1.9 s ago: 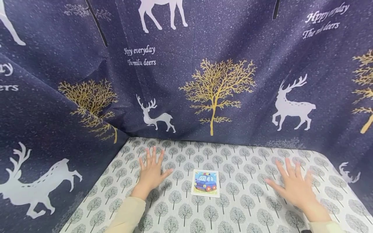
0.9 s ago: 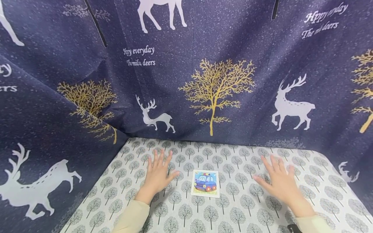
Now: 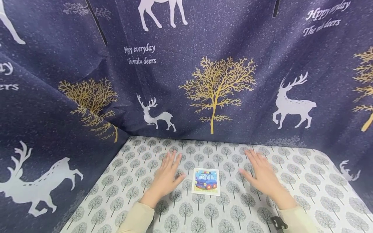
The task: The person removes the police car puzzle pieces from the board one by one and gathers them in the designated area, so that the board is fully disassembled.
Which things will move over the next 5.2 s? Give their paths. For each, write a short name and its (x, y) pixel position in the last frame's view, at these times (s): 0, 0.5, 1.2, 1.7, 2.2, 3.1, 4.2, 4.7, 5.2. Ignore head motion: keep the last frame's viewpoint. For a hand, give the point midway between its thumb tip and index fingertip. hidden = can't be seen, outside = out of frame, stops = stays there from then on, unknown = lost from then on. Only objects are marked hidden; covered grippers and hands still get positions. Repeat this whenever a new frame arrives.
left hand: (182, 165) (189, 171) (199, 182) unknown
right hand: (242, 161) (233, 159) (218, 159) (209, 160) (202, 165) (199, 173) stops

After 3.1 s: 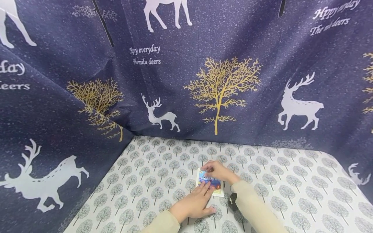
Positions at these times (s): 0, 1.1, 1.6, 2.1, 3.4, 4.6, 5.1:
light blue corner puzzle piece: (202, 174) (202, 173) (202, 173) (202, 173) (202, 172) (207, 168) (216, 165)
right hand: (202, 173) (203, 173) (203, 172) (203, 172) (202, 172) (206, 166) (216, 163)

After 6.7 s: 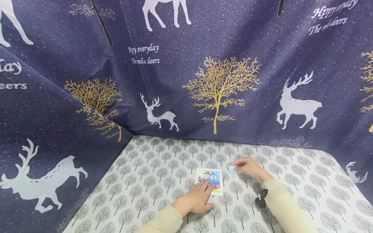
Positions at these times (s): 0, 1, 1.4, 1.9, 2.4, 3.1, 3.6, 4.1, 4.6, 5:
right hand: (232, 169) (233, 170) (232, 167) (220, 165) (209, 168) (205, 174) (207, 173) (208, 173) (208, 170) (210, 167)

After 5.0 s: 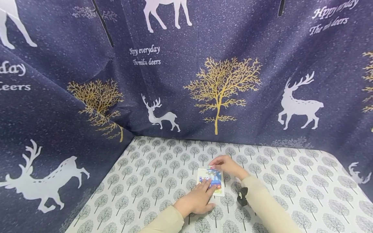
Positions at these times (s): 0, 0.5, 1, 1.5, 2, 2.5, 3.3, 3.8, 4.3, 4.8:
puzzle piece with siren lights: (212, 169) (221, 165) (234, 164) (246, 168) (247, 171) stops
right hand: (211, 167) (219, 162) (233, 161) (246, 166) (247, 170) (248, 172) (249, 173) (247, 169) (238, 164) (227, 166)

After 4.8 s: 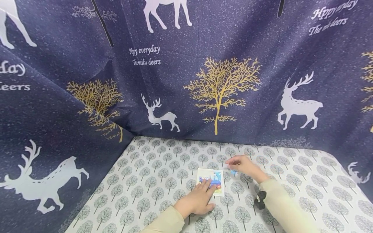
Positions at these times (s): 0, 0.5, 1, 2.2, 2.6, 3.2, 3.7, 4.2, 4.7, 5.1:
blue corner puzzle piece with car window: (217, 175) (217, 175) (217, 176) (217, 174) (216, 174) (218, 172) (227, 168) (240, 166) (251, 167) (260, 170)
right hand: (227, 166) (216, 171) (215, 177) (216, 175) (216, 174) (217, 170) (226, 166) (239, 164) (251, 164) (260, 168)

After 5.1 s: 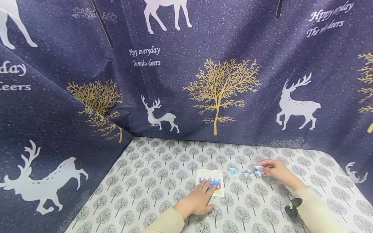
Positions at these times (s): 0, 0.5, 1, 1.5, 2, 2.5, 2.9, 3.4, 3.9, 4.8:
right hand: (259, 169) (260, 172) (261, 173) (261, 173) (262, 173) (261, 173) (256, 168) (237, 165) (220, 168) (202, 177)

